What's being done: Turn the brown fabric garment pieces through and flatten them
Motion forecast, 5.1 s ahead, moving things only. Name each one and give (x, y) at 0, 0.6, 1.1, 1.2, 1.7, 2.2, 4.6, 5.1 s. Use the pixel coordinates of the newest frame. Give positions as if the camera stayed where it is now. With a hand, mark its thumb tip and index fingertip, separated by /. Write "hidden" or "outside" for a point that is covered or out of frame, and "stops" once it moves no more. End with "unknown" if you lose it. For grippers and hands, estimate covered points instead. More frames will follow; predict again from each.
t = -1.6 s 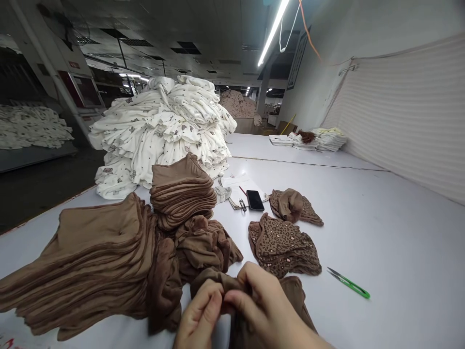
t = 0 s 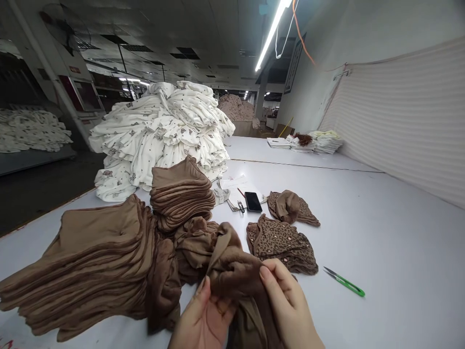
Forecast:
brown fabric garment piece: (236, 279) (222, 286) (226, 289) (226, 300) (226, 304) (230, 306) (246, 298) (249, 305)
left hand: (215, 277)/(222, 270) (199, 285)/(209, 269) (208, 292)/(212, 292) (222, 306)/(220, 283) (214, 298)/(221, 274) unknown
right hand: (260, 273)/(256, 285) (246, 300)/(243, 310) (247, 305)/(243, 304) (251, 301)/(244, 304) (241, 288)/(239, 287) (250, 284)/(263, 295) (262, 282)/(265, 304) (262, 281)/(265, 306)

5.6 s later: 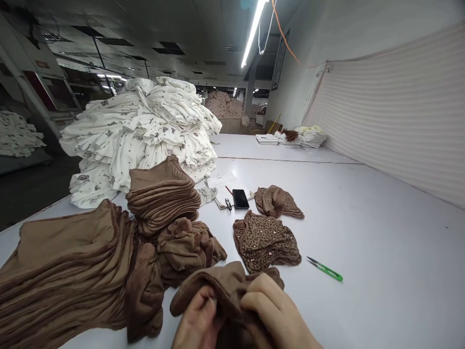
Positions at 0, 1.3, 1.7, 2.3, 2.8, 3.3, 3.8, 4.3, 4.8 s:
brown fabric garment piece: (225, 293) (266, 322) (258, 310) (232, 301) (233, 287) stops
brown fabric garment piece: (187, 246) (187, 246) (187, 246) (187, 246) (184, 248) (178, 266) (179, 263) (179, 273) (181, 270)
left hand: (197, 284)/(215, 279) (222, 273)/(220, 269) (230, 313)/(239, 301) (212, 285)/(214, 271) (176, 273)/(180, 275) (178, 266)/(179, 268) (176, 271)/(172, 255) (161, 270)/(163, 249) (167, 270)/(169, 262)
right hand: (248, 319)/(241, 316) (287, 296)/(272, 271) (290, 304)/(276, 273) (285, 287)/(265, 266) (189, 235)/(190, 233) (191, 259)/(193, 265) (189, 266)/(188, 279) (187, 273)/(190, 286) (181, 278)/(188, 271)

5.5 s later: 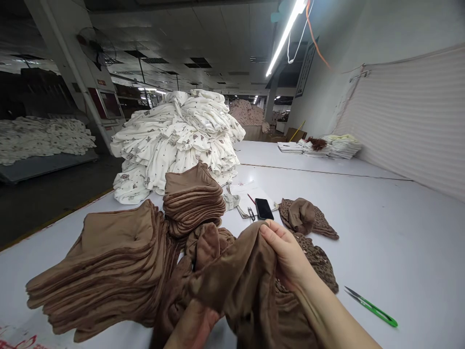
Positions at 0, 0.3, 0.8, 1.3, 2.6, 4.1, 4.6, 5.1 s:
brown fabric garment piece: (240, 281) (245, 283) (251, 263) (240, 268) (228, 271) hidden (263, 301) (239, 295)
left hand: (212, 276)/(224, 278) (221, 302)/(231, 283) (231, 276)/(229, 274) (232, 271)/(232, 257) (230, 277)/(228, 261) unknown
right hand: (258, 226)/(260, 235) (253, 232)/(248, 226) (256, 229)/(253, 226) (259, 222)/(256, 219) (245, 270)/(247, 283) unknown

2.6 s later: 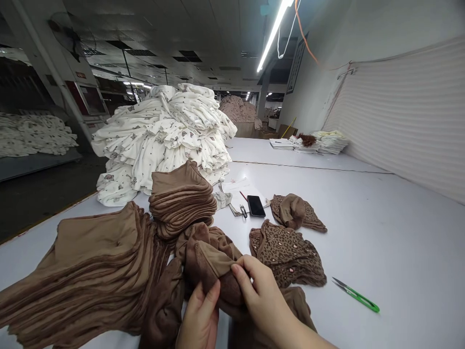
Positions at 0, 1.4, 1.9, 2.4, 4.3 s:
brown fabric garment piece: (217, 273) hidden (251, 303) (226, 300) (269, 314)

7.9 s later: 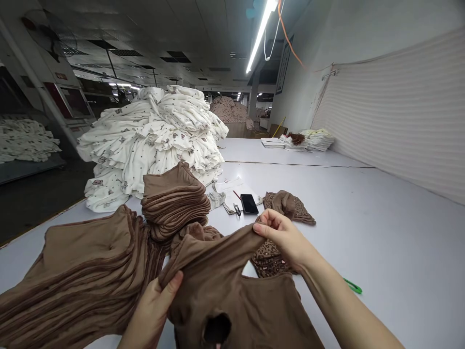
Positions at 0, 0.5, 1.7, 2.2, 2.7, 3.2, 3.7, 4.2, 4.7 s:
brown fabric garment piece: (211, 286) (220, 283) (211, 279) (219, 274) (224, 286) (223, 283) (221, 277) (264, 325) outside
left hand: (187, 268)/(190, 252) (199, 263)/(197, 246) (227, 278)/(227, 273) (206, 278)/(213, 262) (209, 285)/(219, 267) (208, 283)/(213, 266) (232, 301)/(224, 269) (233, 263)/(255, 255) (245, 309)/(238, 285)
right hand: (250, 227)/(263, 230) (243, 221)/(251, 232) (233, 263)/(230, 273) (236, 264)/(230, 273) (234, 261)/(236, 277) (236, 292)/(236, 288) (235, 281)/(225, 290) (291, 265)/(271, 264) (314, 270)/(295, 270)

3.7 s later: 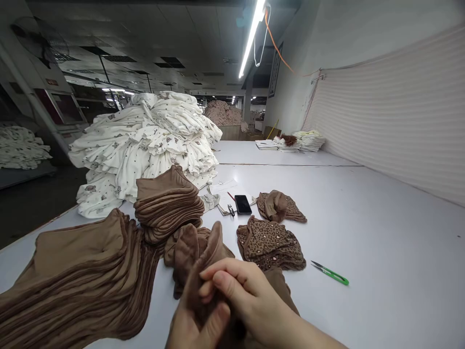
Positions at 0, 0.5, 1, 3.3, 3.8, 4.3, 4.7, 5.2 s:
brown fabric garment piece: (207, 271) (248, 315) (272, 336) (237, 285) stops
brown fabric garment piece: (187, 254) (187, 254) (187, 254) (199, 254) (197, 252) (203, 255) (196, 259) (200, 261)
left hand: (216, 291)/(211, 265) (220, 258)/(242, 251) (232, 301)/(226, 280) (185, 266)/(188, 263) (181, 277)/(183, 279) (182, 276)/(181, 267) (183, 272)/(184, 269) (195, 282)/(199, 284)
right hand: (218, 272)/(209, 281) (273, 258)/(257, 259) (295, 261)/(280, 264) unknown

